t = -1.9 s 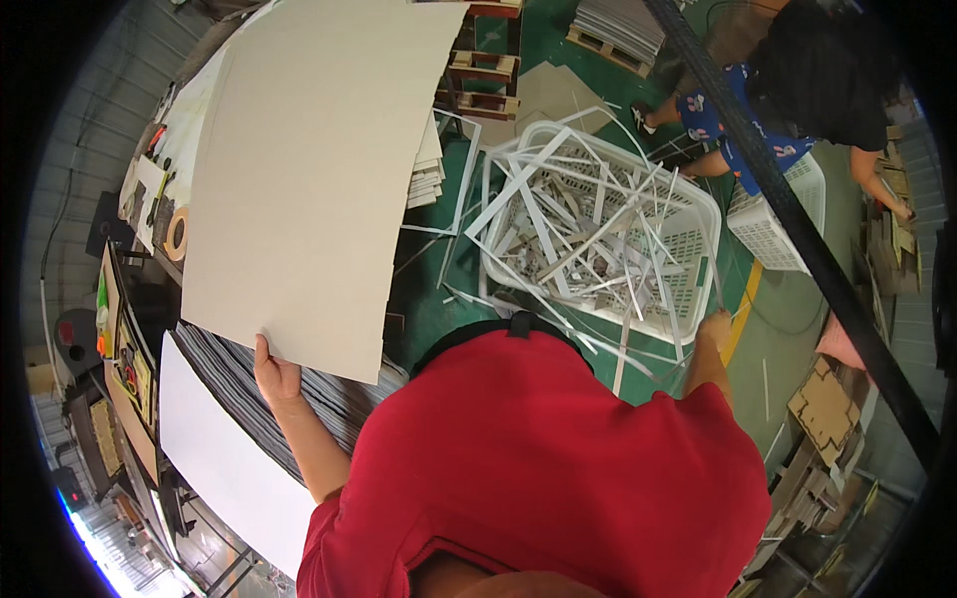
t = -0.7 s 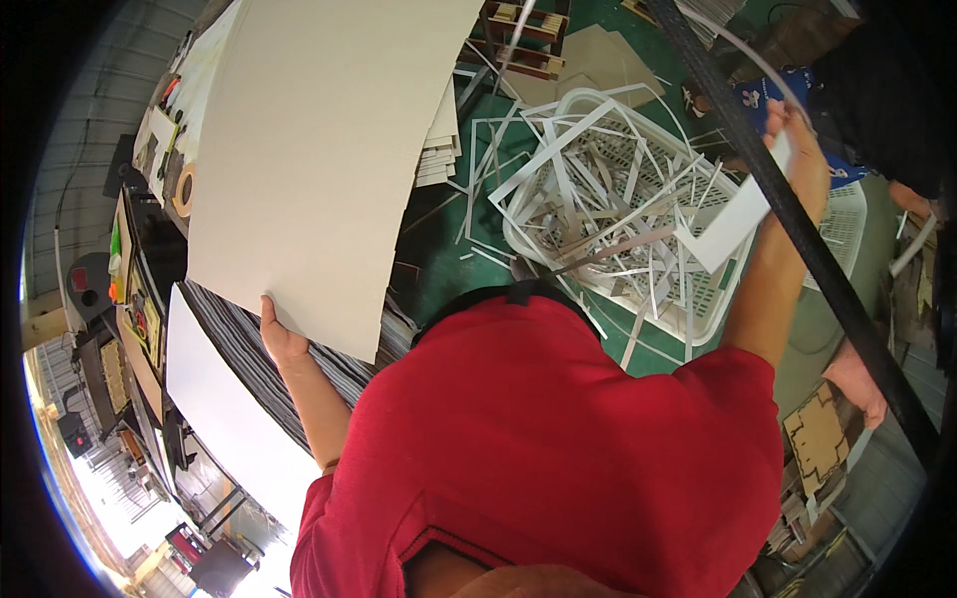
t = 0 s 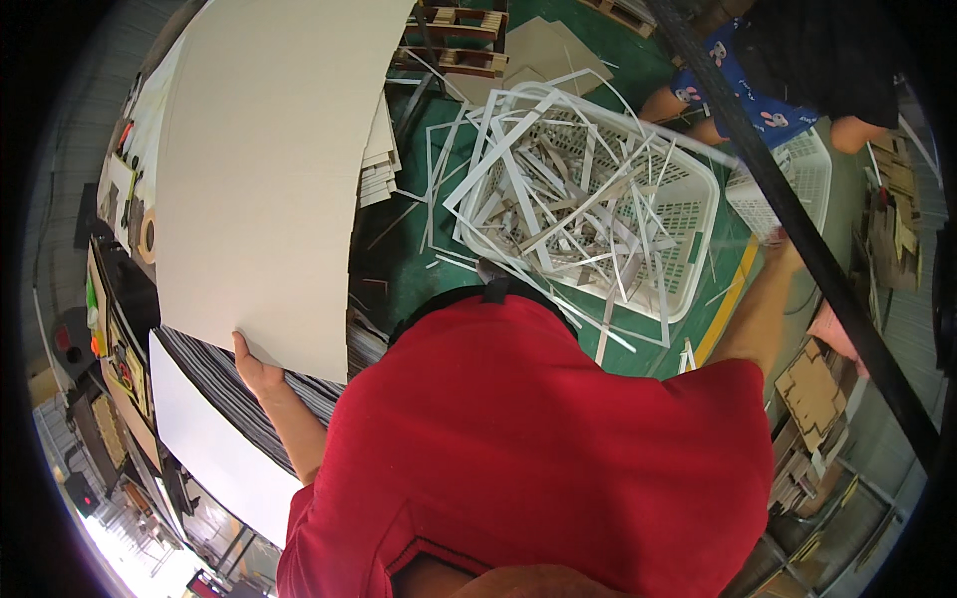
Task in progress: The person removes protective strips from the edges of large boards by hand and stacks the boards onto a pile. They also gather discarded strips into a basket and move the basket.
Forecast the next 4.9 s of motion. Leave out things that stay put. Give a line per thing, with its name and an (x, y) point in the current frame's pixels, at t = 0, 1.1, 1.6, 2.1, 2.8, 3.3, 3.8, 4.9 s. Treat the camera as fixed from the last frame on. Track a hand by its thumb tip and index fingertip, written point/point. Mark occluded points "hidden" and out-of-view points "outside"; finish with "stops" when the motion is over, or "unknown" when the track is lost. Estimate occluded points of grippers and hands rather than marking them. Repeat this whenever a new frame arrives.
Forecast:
large white and grey board: (266, 172) (195, 462) (227, 441) (265, 444) (274, 472) (274, 472) (274, 472) (282, 477)
left hand: (236, 334)/(246, 317) (206, 553)/(194, 556) (296, 535)/(280, 522) (332, 524)/(318, 515) (374, 523)/(375, 521) (357, 557)/(356, 547) (335, 545)/(335, 539) (311, 567)/(313, 564)
right hand: (784, 224)/(782, 224) (433, 279)/(425, 265) (388, 332)/(376, 325) (298, 414)/(311, 411) (348, 501)/(367, 495) (385, 507)/(395, 503) (343, 498)/(357, 499) (337, 496)/(344, 491)

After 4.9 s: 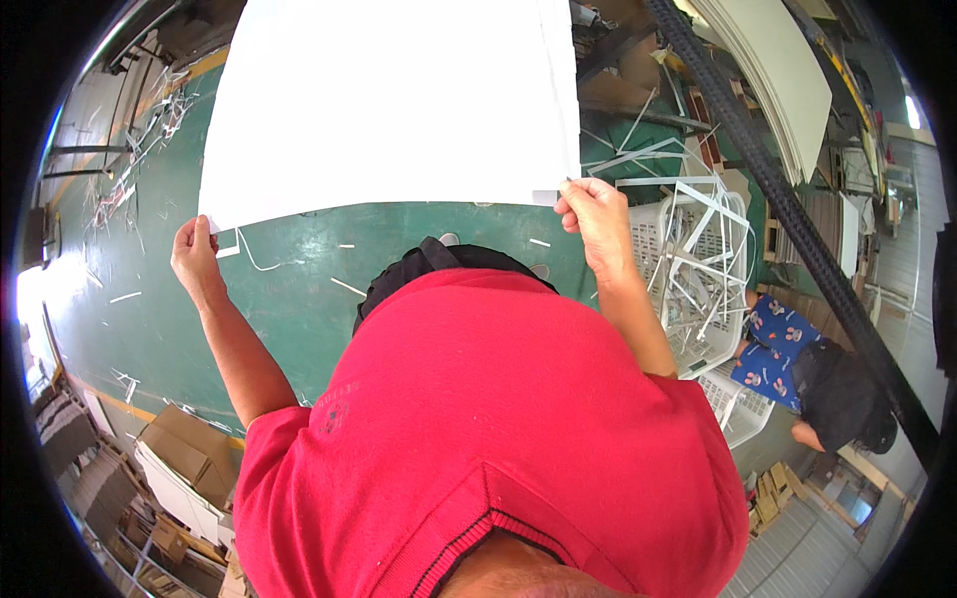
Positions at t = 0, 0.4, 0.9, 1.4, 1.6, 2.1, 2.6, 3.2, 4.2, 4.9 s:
large white and grey board: (396, 90) (402, 82) (406, 68) (412, 62) (419, 50) (431, 30) (431, 36) (438, 22) outside outside
left hand: (202, 218)/(204, 220) (210, 205)/(213, 207) (212, 205)/(214, 197) (226, 201)/(223, 197) (228, 196)/(222, 186) (229, 181)/(222, 166) (225, 179)/(221, 162) (317, 122)/(294, 103) (625, 150)/(623, 137) (604, 140)/(597, 128)
right hand: (566, 187)/(560, 194) (550, 203)/(546, 211) (551, 201)/(540, 212) (571, 178)/(565, 198) (571, 176)/(567, 197) (572, 175)/(564, 199) (562, 177)/(559, 194) (597, 206)/(588, 229) (857, 270)/(863, 272) (866, 245)/(870, 243)

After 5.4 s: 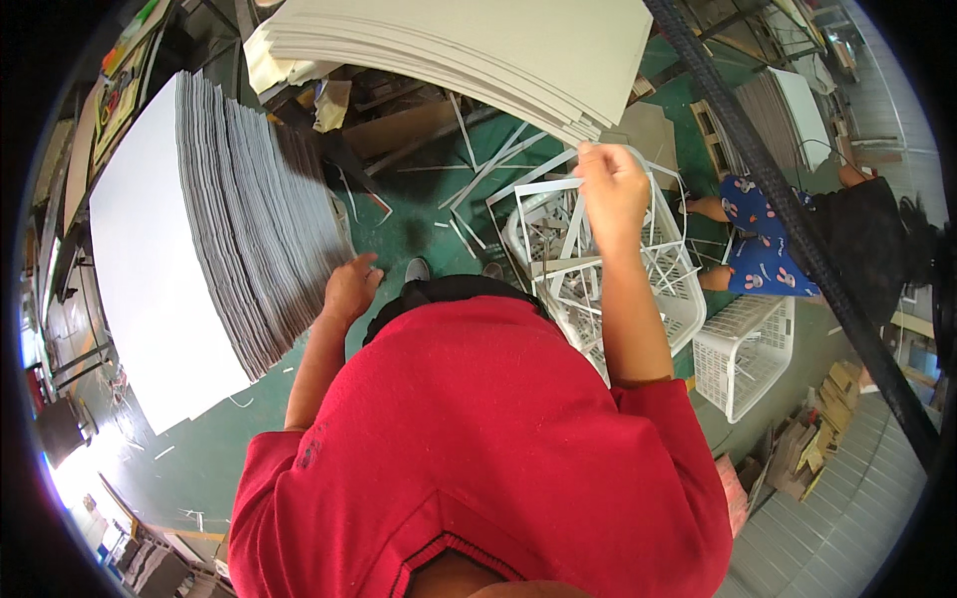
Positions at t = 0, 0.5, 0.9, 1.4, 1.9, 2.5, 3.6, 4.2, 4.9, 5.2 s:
large white and grey board: (501, 30) (501, 11) (501, 43) (480, 79) (479, 36) (405, 80) (428, 94) (441, 103) (366, 120) (216, 193)
long white edge strip: hidden hidden (386, 116) (341, 155) (374, 120) (793, 185) (662, 275) (662, 275) hidden hidden
left hand: (377, 273)/(371, 258) (396, 277)/(389, 261) (412, 223)/(423, 198) (413, 184)/(411, 160) (387, 147)/(401, 133) (232, 228)/(247, 217) (215, 232)/(233, 225) (249, 263)/(262, 251) (227, 316)/(231, 280) (195, 405)/(184, 367)
right hand: (583, 143)/(583, 157) (619, 109)/(616, 123) (525, 206)/(529, 229) (516, 255)/(511, 228) (498, 196)/(505, 171) (782, 273)/(770, 276) (665, 385)/(659, 390) (668, 202)/(639, 188) (629, 163)/(624, 126) (484, 112)/(468, 57)

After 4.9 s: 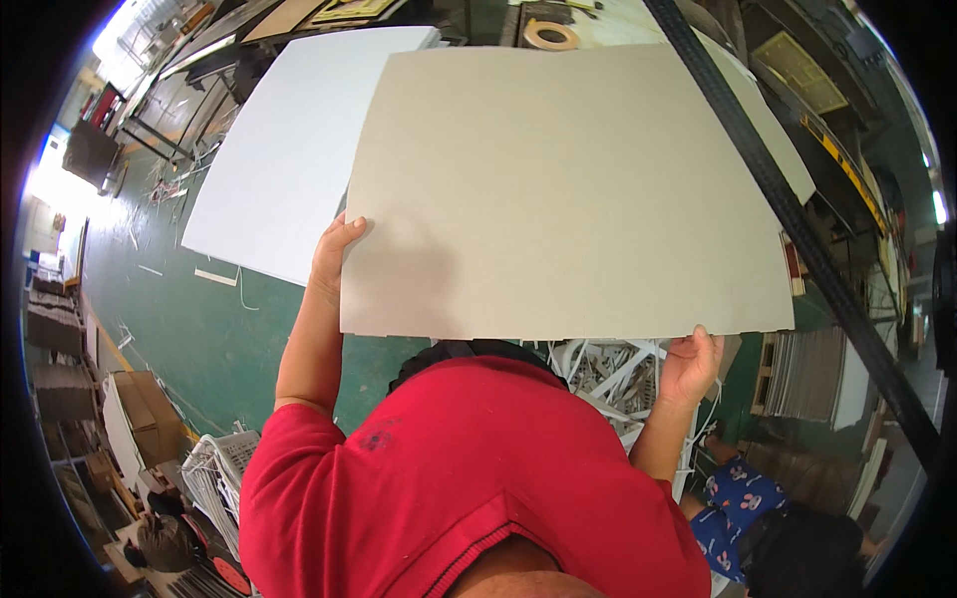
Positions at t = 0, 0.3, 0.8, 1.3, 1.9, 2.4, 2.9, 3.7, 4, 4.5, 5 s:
large white and grey board: (561, 187) (434, 140) (246, 156) (182, 139) (309, 139) (297, 162) (270, 179) (256, 188) (270, 183) (280, 167) (321, 126)
left hand: (361, 220)/(379, 203) (267, 249)/(282, 219) (206, 249)/(204, 229) (147, 217)/(141, 197) (223, 235)/(237, 217) (251, 280)/(248, 272) (232, 265)/(229, 265) (223, 261)/(216, 262) (222, 260)/(215, 264) (220, 261)/(218, 264) (210, 257)/(200, 265)
right hand: (701, 328)/(711, 303) (649, 234)/(655, 197) (385, 274)/(384, 254) (389, 298)/(392, 284) (392, 299)/(395, 285) (401, 205)/(400, 215) (344, 274)/(356, 283) (317, 279)/(328, 288) (326, 280)/(336, 287) (324, 285)/(333, 295) (416, 251)/(419, 257)

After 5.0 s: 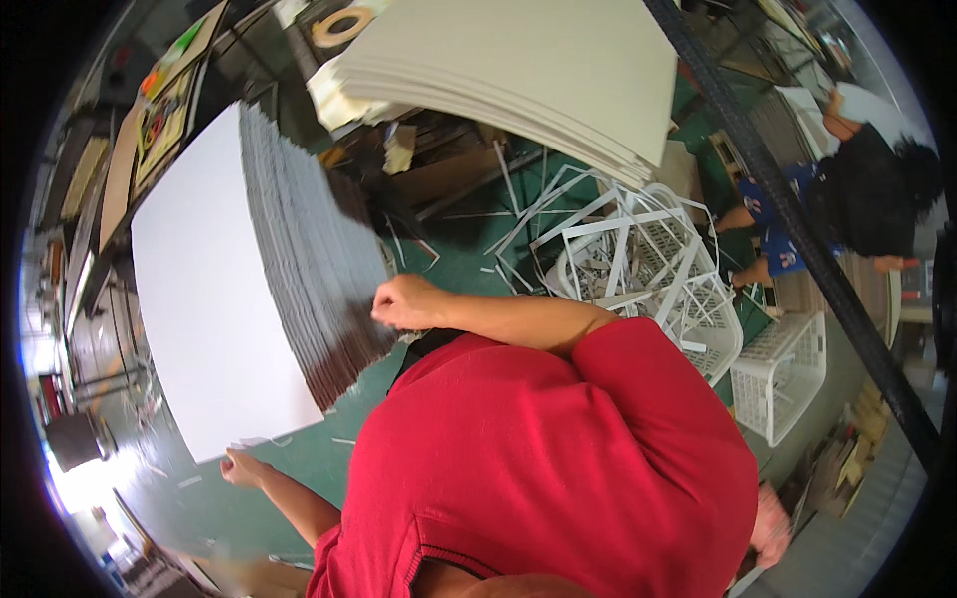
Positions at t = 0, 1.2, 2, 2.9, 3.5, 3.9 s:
large white and grey board: (538, 52) (542, 58) (528, 114) (466, 85) (454, 109) (460, 154)
long white edge strip: hidden (493, 114) (491, 185) (751, 201) (711, 199) (751, 282)
left hand: (225, 450)/(224, 462) (474, 251)/(470, 232) (476, 208)/(482, 200) (356, 167)/(366, 161) (311, 218)/(332, 212) (272, 258)/(284, 246)
right hand: (375, 312)/(382, 313) (583, 182)/(584, 191) (588, 275)/(595, 244) (756, 244)/(749, 233) (698, 280)/(693, 282) (708, 375)/(704, 383)

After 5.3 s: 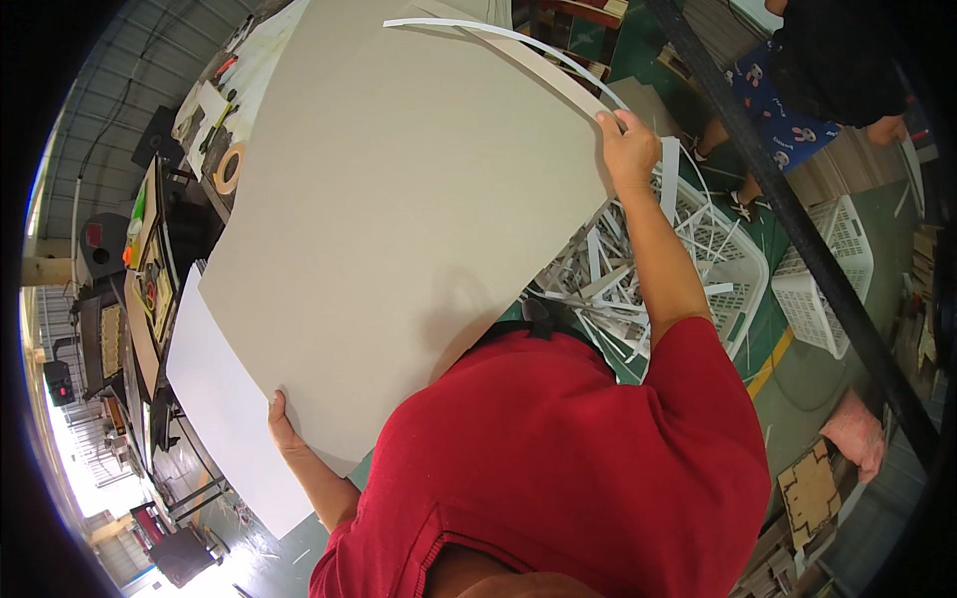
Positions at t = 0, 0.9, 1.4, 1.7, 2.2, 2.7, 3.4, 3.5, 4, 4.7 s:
large white and grey board: (389, 217) (394, 210) (271, 212) (134, 175) (473, 48) (449, 150) (261, 297) (242, 341) (237, 454) (261, 458)
long white edge strip: (576, 72) (667, 106) (626, 244) (621, 242) hidden hidden hidden hidden hidden hidden
left hand: (276, 392)/(282, 378) (266, 380)/(272, 365) (178, 396)/(164, 367) (95, 285)/(83, 269) (306, 179)/(324, 140) (341, 312)/(340, 311) (290, 387)/(272, 365) (284, 421)/(262, 404) (282, 514)/(275, 505) (304, 511)/(320, 517)
right hand: (600, 118)/(615, 113) (684, 196)/(690, 204) (621, 320)/(628, 314) (572, 299)/(578, 290) (587, 194)/(572, 203) (576, 218)/(566, 196) (388, 317)/(375, 262) (352, 342)/(336, 294) (291, 437)/(292, 429) (316, 458)/(328, 449)

